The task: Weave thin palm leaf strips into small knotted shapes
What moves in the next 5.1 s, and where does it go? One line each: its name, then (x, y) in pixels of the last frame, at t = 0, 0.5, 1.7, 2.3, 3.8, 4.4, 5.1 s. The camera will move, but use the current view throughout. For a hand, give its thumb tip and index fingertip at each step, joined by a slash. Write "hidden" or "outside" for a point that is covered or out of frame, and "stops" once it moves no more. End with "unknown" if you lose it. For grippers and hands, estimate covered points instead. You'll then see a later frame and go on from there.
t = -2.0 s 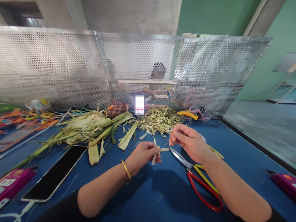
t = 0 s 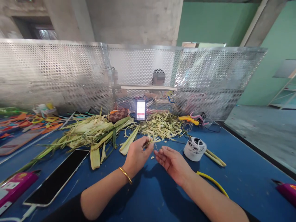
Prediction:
small knotted palm leaf figure: (150, 142) (162, 161) (158, 146) (162, 151) (164, 163) (156, 195) (156, 194)
left hand: (152, 143)/(152, 147) (164, 164)/(162, 170) (156, 148)/(157, 148) (163, 154)/(162, 157) (159, 165)/(159, 167) (159, 189)/(157, 188) (147, 189)/(148, 194)
right hand: (160, 147)/(163, 151) (169, 139)/(169, 146) (161, 156)/(162, 158) (160, 150)/(163, 153) (164, 153)/(165, 158) (162, 179)/(163, 184) (162, 181)/(160, 186)

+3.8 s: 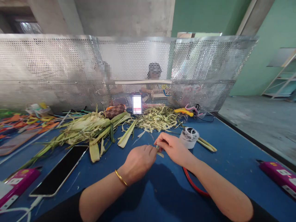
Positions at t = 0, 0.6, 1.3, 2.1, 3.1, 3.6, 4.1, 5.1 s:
small knotted palm leaf figure: (159, 152) (153, 180) (152, 179) (151, 178) (153, 179) (153, 178) (154, 178) (155, 175)
left hand: (155, 154)/(155, 156) (155, 175)/(153, 174) (144, 176)/(145, 180) (141, 172)/(140, 175) (155, 172)/(155, 169) (157, 166)/(154, 168) (157, 167)/(154, 168) (155, 168)/(152, 165)
right hand: (158, 143)/(160, 147) (157, 166)/(158, 170) (157, 167)/(156, 172) (158, 170)/(158, 176) (156, 164)/(157, 168) (161, 155)/(157, 152) (156, 167)/(157, 170) (157, 168)/(151, 155)

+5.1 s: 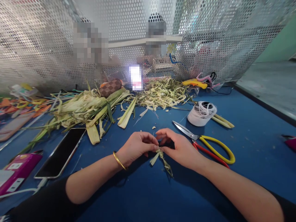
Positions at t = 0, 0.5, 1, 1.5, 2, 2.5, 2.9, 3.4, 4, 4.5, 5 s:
small knotted palm leaf figure: (160, 157) (160, 156) (159, 155) (160, 153) (162, 154) (165, 150) (162, 151) (159, 151) (156, 150) (157, 153) (152, 147)
left hand: (160, 149)/(157, 146) (160, 148)/(157, 147) (154, 143)/(158, 144) (158, 142)/(161, 144) (159, 144)/(163, 146) (155, 145)/(159, 148) (155, 143)/(155, 146) (157, 139)/(155, 143) (155, 135)/(154, 139) (154, 142)/(153, 145) (153, 136)/(152, 140)
right hand: (162, 148)/(155, 136) (161, 150)/(155, 135) (161, 150)/(156, 136) (164, 144)/(158, 144) (163, 144)/(162, 147) (167, 137)/(169, 141) (168, 135)/(164, 136) (166, 141)/(164, 144) (165, 140)/(162, 145) (168, 141)/(164, 148) (160, 139)/(161, 143)

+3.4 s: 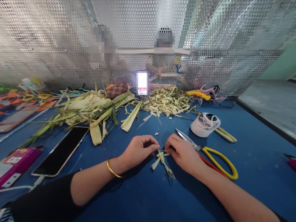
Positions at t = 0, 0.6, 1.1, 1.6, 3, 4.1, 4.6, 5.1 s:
small knotted palm leaf figure: (162, 158) (159, 157) (159, 160) (156, 154) (162, 142) (168, 161) (164, 151) (162, 148)
left hand: (160, 146)/(159, 150) (159, 142)/(157, 146) (157, 148)/(156, 152) (156, 143)/(155, 146) (167, 132)/(169, 137) (172, 160)/(170, 161) (169, 148)/(167, 151) (170, 142)/(163, 148)
right hand: (169, 148)/(166, 152) (167, 147)/(164, 153) (170, 149)/(166, 155) (163, 146)/(164, 151) (171, 131)/(169, 134) (161, 143)/(161, 143) (176, 129)/(175, 132) (163, 144)/(165, 150)

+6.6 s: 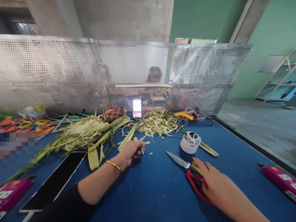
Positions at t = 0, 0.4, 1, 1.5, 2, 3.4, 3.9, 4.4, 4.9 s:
small knotted palm leaf figure: (141, 145) (142, 144) (143, 143) (144, 142) (147, 143) (148, 142) (148, 144) stops
scissors with red and yellow handles: (191, 169) (172, 152) (166, 158) (167, 159) (167, 159) (168, 152) (167, 156) (167, 156) (170, 150)
left hand: (145, 145)/(143, 148) (146, 143)/(144, 148) (146, 141)/(146, 145) (147, 140)/(147, 143) (150, 143)/(149, 146) (149, 138)/(146, 143) (149, 142)/(150, 147) stops
right hand: (209, 183)/(192, 160) (167, 155)/(164, 148) (164, 157)/(164, 163) (160, 162)/(164, 166) (158, 162)/(164, 167) (165, 159)/(163, 150) (165, 166)/(166, 165) (164, 165)/(167, 167) (167, 155)/(165, 150)

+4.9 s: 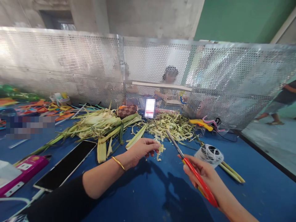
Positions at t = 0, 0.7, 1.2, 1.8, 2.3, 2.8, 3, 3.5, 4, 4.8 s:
small knotted palm leaf figure: (160, 149) (152, 143) (153, 142) (154, 143) (153, 143) (153, 143) (152, 142) (152, 143) (152, 143) (167, 151)
scissors with red and yellow handles: (186, 162) (185, 163) (183, 166) (183, 166) (184, 166) (185, 166) (187, 163) (187, 163) (187, 161) (183, 170)
left hand: (162, 145)/(159, 151) (153, 136)/(153, 137) (153, 137)/(155, 138) (155, 138)/(156, 139) (155, 137)/(154, 138) (155, 137)/(154, 138) (154, 136)/(155, 138) (157, 138)/(156, 138) (157, 138)/(156, 140) (169, 152)/(165, 153)
right hand: (180, 166)/(175, 159) (180, 171)/(180, 153) (179, 174)/(176, 158) (181, 171)/(176, 158) (180, 172)/(177, 159) (183, 171)/(179, 159) (185, 166)/(181, 156) (181, 167)/(181, 154) (182, 164)/(183, 153) (187, 169)/(183, 159)

